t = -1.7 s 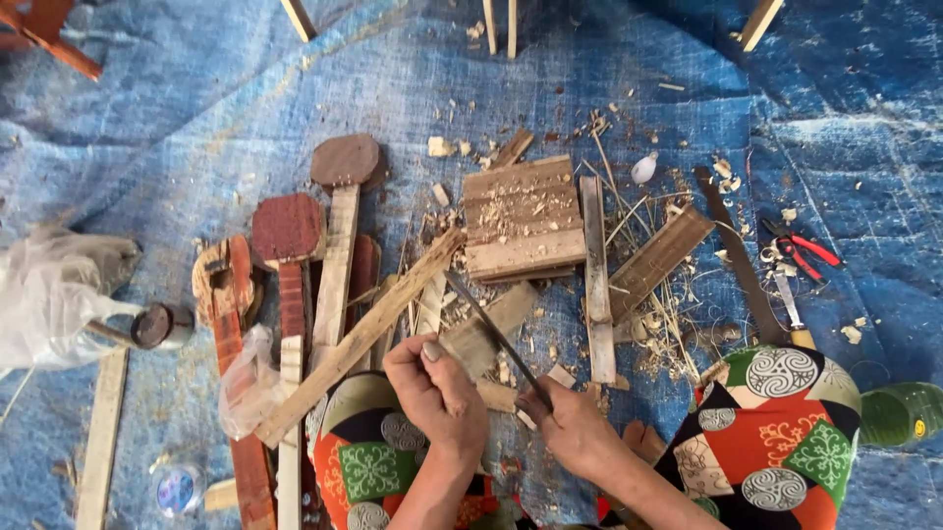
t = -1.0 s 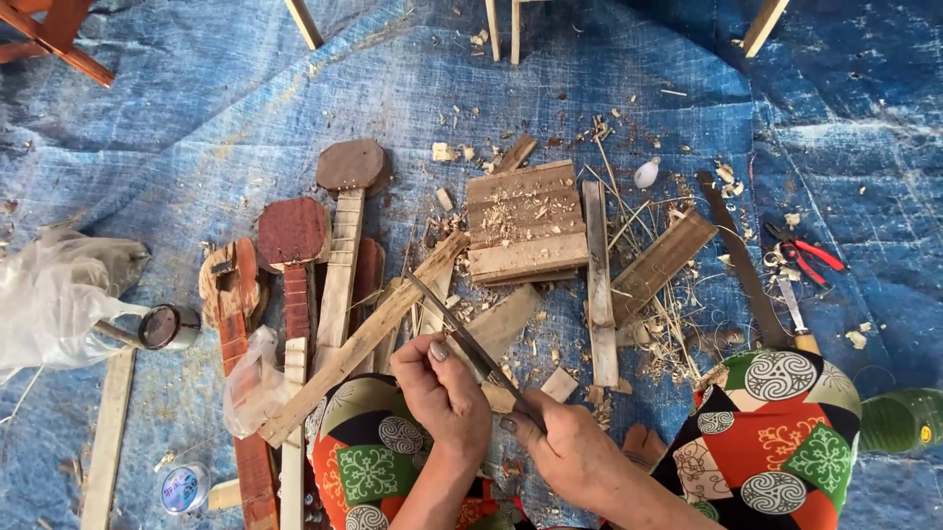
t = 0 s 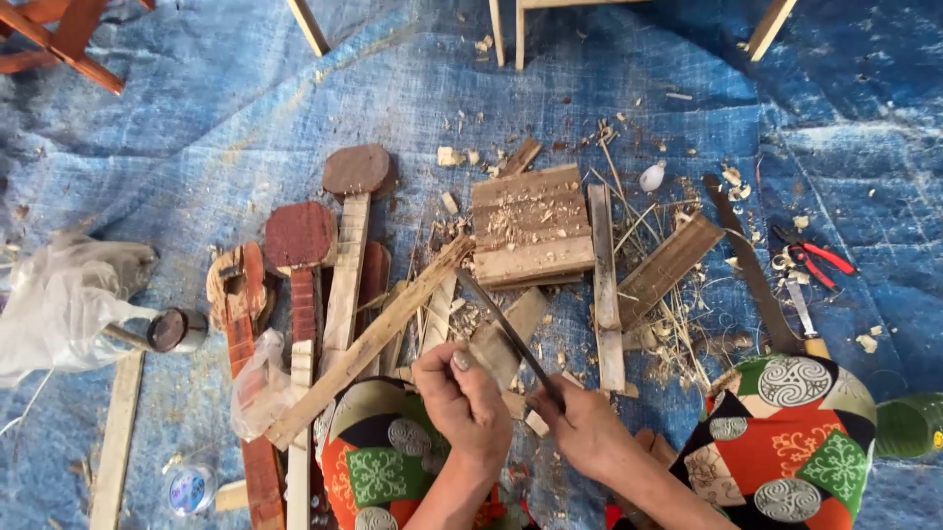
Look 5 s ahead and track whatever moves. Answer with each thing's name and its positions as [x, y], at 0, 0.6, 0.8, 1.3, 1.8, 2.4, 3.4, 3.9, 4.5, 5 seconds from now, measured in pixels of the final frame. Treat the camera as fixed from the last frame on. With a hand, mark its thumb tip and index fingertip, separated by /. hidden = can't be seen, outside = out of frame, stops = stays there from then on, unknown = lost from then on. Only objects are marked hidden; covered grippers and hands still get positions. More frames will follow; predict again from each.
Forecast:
hooked machete with dark blade: [514, 339] [490, 341] [489, 345] [487, 347] [494, 356] [510, 331] [514, 354] [518, 348] [506, 337] [504, 337]
tapered pale wooden slat: [502, 336] [503, 323] [503, 327] [502, 328] [502, 333] [521, 325] stops
left hand: [460, 356]/[462, 347] [448, 347]/[449, 338] [450, 352]/[451, 343] [450, 352]/[453, 341] [450, 356]/[451, 344] [532, 374]/[476, 324] [528, 382]/[478, 331] [528, 384]/[478, 334] stops
right hand: [538, 400]/[538, 409] [535, 428]/[530, 424] [532, 433]/[529, 429] [531, 432]/[530, 433] [534, 433]/[532, 433] [539, 412]/[549, 416] [551, 429]/[555, 440] [550, 423]/[553, 427] [541, 414]/[545, 416] [539, 414]/[545, 415]

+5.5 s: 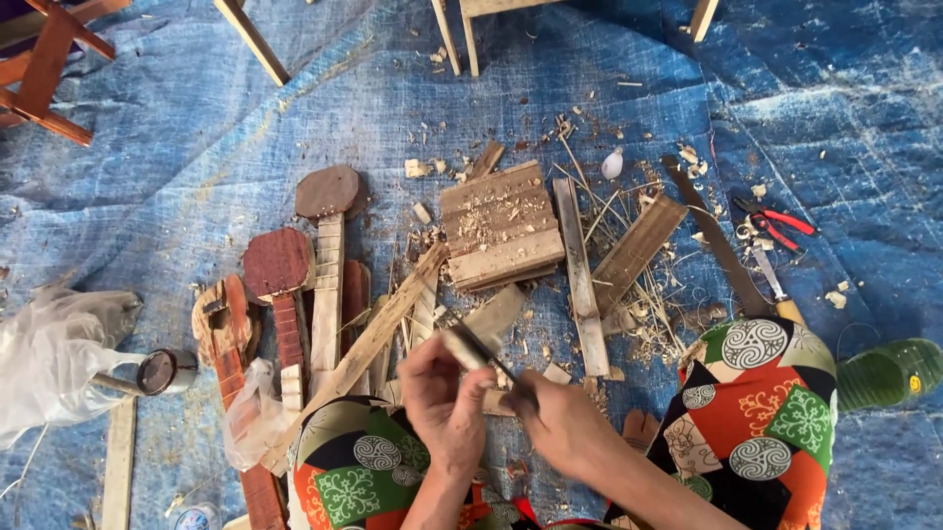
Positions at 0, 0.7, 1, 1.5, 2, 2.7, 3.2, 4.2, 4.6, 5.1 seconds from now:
hooked machete with dark blade: [483, 349] [474, 337] [469, 354] [469, 357] [470, 361] [482, 341] [482, 342] [508, 330] [533, 329] [562, 343]
tapered pale wooden slat: [485, 322] [485, 322] [484, 329] [481, 326] [482, 327] [482, 327] [479, 330] [470, 325] [465, 325] [453, 339]
left hand: [487, 374]/[435, 340] [487, 377]/[432, 344] [489, 383]/[438, 345] [484, 379]/[431, 346] [484, 379]/[432, 344] [478, 374]/[425, 337] [478, 376]/[427, 339] [471, 376]/[420, 337] [436, 376]/[398, 330] [433, 349]/[418, 327]
right hand: [509, 404]/[514, 409] [509, 399]/[515, 404] [515, 412]/[521, 423] [515, 420]/[521, 421] [511, 422]/[522, 427] [520, 405]/[528, 416] [509, 402]/[517, 411] [525, 373]/[532, 390] [540, 373]/[548, 385] [564, 380]/[568, 381]

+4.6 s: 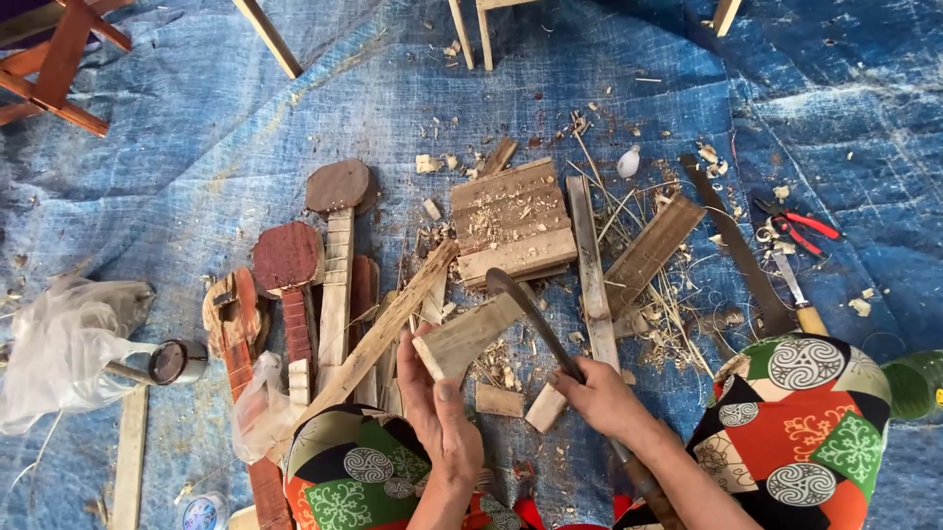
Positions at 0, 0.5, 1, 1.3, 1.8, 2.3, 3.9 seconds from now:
hooked machete with dark blade: [545, 333] [575, 347] [571, 395] [577, 383] [607, 371] [513, 307] [470, 326]
tapered pale wooden slat: [474, 330] [462, 344] [457, 326] [360, 251] [398, 271] [460, 289] [464, 285]
left hand: [444, 383]/[406, 335] [442, 354]/[426, 331] [420, 297]/[401, 265] [280, 203]/[242, 169] [341, 217]/[319, 188] [383, 260]/[387, 229] [358, 283]/[368, 284]
right hand: [552, 378]/[560, 390] [576, 384]/[581, 386] [595, 458]/[604, 422] [624, 497]/[640, 470] [652, 479]/[643, 451] [553, 401]/[549, 396] [530, 419]/[529, 413]

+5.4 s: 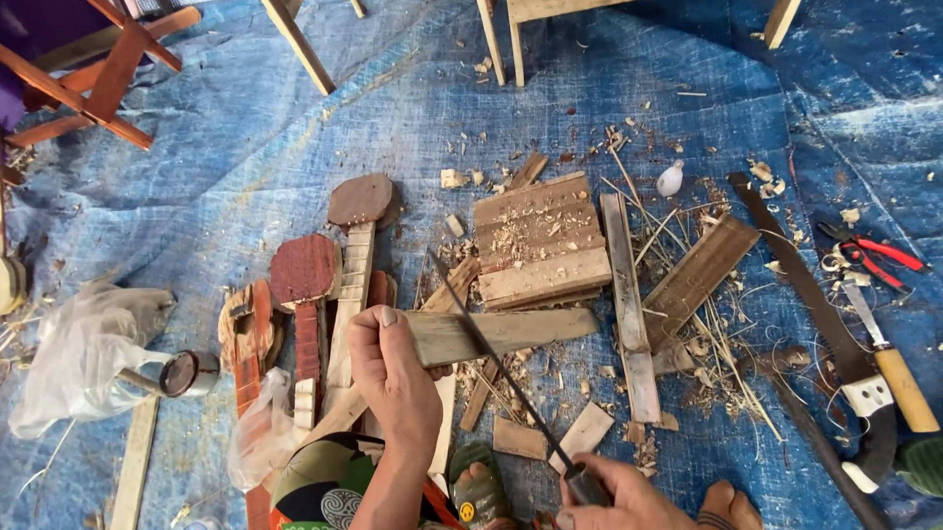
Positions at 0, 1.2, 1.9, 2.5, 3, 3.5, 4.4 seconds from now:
hooked machete with dark blade: [504, 371] [504, 374] [497, 389] [512, 368] [508, 377] [506, 386] [523, 379]
left hand: [386, 321]/[401, 323] [396, 318]/[409, 321] [392, 322]/[407, 329] [400, 314]/[412, 324] [403, 316]/[416, 326] [413, 320]/[422, 329] [419, 320]/[431, 325]
right hand: [573, 516]/[561, 491] [588, 515]/[579, 521] [578, 525]/[568, 514] [654, 496]/[604, 484] [643, 510]/[624, 489] [614, 525]/[598, 529] [613, 517]/[602, 518]

